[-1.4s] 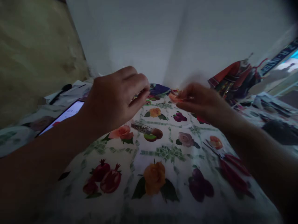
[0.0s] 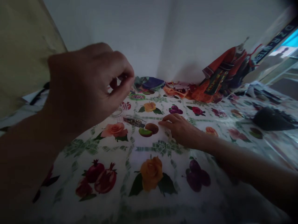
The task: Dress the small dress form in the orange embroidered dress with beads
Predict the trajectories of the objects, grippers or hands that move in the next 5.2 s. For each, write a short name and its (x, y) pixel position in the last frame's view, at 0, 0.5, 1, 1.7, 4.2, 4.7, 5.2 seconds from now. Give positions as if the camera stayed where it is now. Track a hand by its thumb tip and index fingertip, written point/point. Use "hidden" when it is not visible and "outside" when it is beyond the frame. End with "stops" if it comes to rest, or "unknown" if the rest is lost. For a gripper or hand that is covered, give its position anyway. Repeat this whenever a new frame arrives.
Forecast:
clear plastic bag of beads: (134, 108) (136, 109) (138, 111) (143, 106) hidden (135, 95) (135, 84)
left hand: (137, 79)/(130, 78) (137, 84)/(134, 84) (138, 84)/(135, 84) (138, 88)/(138, 91) unknown
right hand: (173, 129)/(158, 125) (172, 121)/(162, 121) (171, 133)/(160, 127) (166, 58)/(171, 64) (181, 134)/(178, 119) (166, 139)/(161, 122) unknown

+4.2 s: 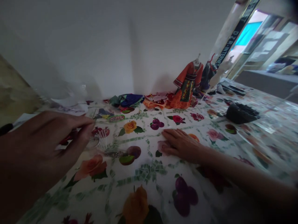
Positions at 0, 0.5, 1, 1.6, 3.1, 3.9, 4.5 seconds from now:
clear plastic bag of beads: hidden (101, 134) (93, 129) (77, 107) (62, 112) (82, 120) (86, 127)
right hand: (165, 151)/(161, 134) (149, 164)/(143, 144) unknown

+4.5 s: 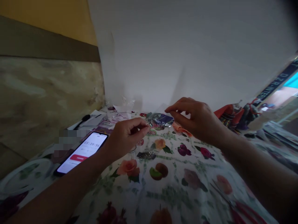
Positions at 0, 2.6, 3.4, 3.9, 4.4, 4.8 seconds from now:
clear plastic bag of beads: (153, 137) (150, 135) (161, 151) (158, 153) (159, 152) (157, 143)
left hand: (149, 129)/(148, 132) (146, 124)/(147, 125) (159, 140)/(158, 145) (158, 139)/(156, 143) (157, 142)/(155, 147) (154, 135)/(152, 117)
right hand: (172, 113)/(165, 114) (197, 160)/(186, 162) (178, 131)/(175, 133) (174, 129)/(173, 131) (173, 123)/(175, 125) (169, 121)/(169, 122)

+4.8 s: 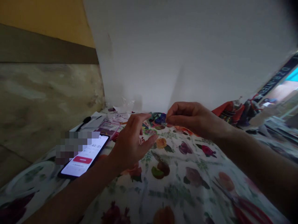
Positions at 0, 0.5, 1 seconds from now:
clear plastic bag of beads: (157, 143) (142, 156) hidden
left hand: (154, 135)/(151, 117) (152, 136)/(154, 130) (152, 137)/(157, 136)
right hand: (168, 120)/(169, 122) (153, 117)/(153, 120) (159, 113)/(157, 116)

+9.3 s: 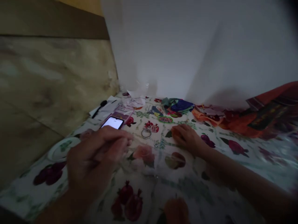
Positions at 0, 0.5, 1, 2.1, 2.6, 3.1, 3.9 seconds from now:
clear plastic bag of beads: (147, 165) (136, 171) (131, 172) (150, 156) (161, 150) (163, 153) (150, 161)
left hand: (123, 138)/(130, 138) (125, 140)/(132, 143) (120, 146)/(120, 129) (140, 142)/(142, 133) unknown
right hand: (174, 134)/(172, 128) (186, 153)/(180, 152) (146, 140)/(144, 147) (148, 127)/(147, 135) (160, 120)/(162, 133) (161, 125)/(159, 136) (157, 139)/(155, 148)

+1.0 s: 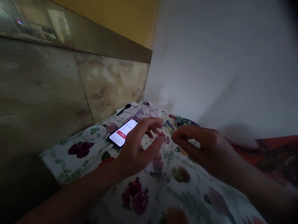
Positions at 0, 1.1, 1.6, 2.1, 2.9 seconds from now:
clear plastic bag of beads: (163, 159) (176, 153) (183, 152) (186, 154) (177, 156)
left hand: (161, 139)/(166, 127) (165, 143)/(171, 136) unknown
right hand: (178, 140)/(175, 145) (179, 132)/(176, 138) (186, 131)/(185, 141) (188, 134)/(184, 141) (185, 142)/(181, 148)

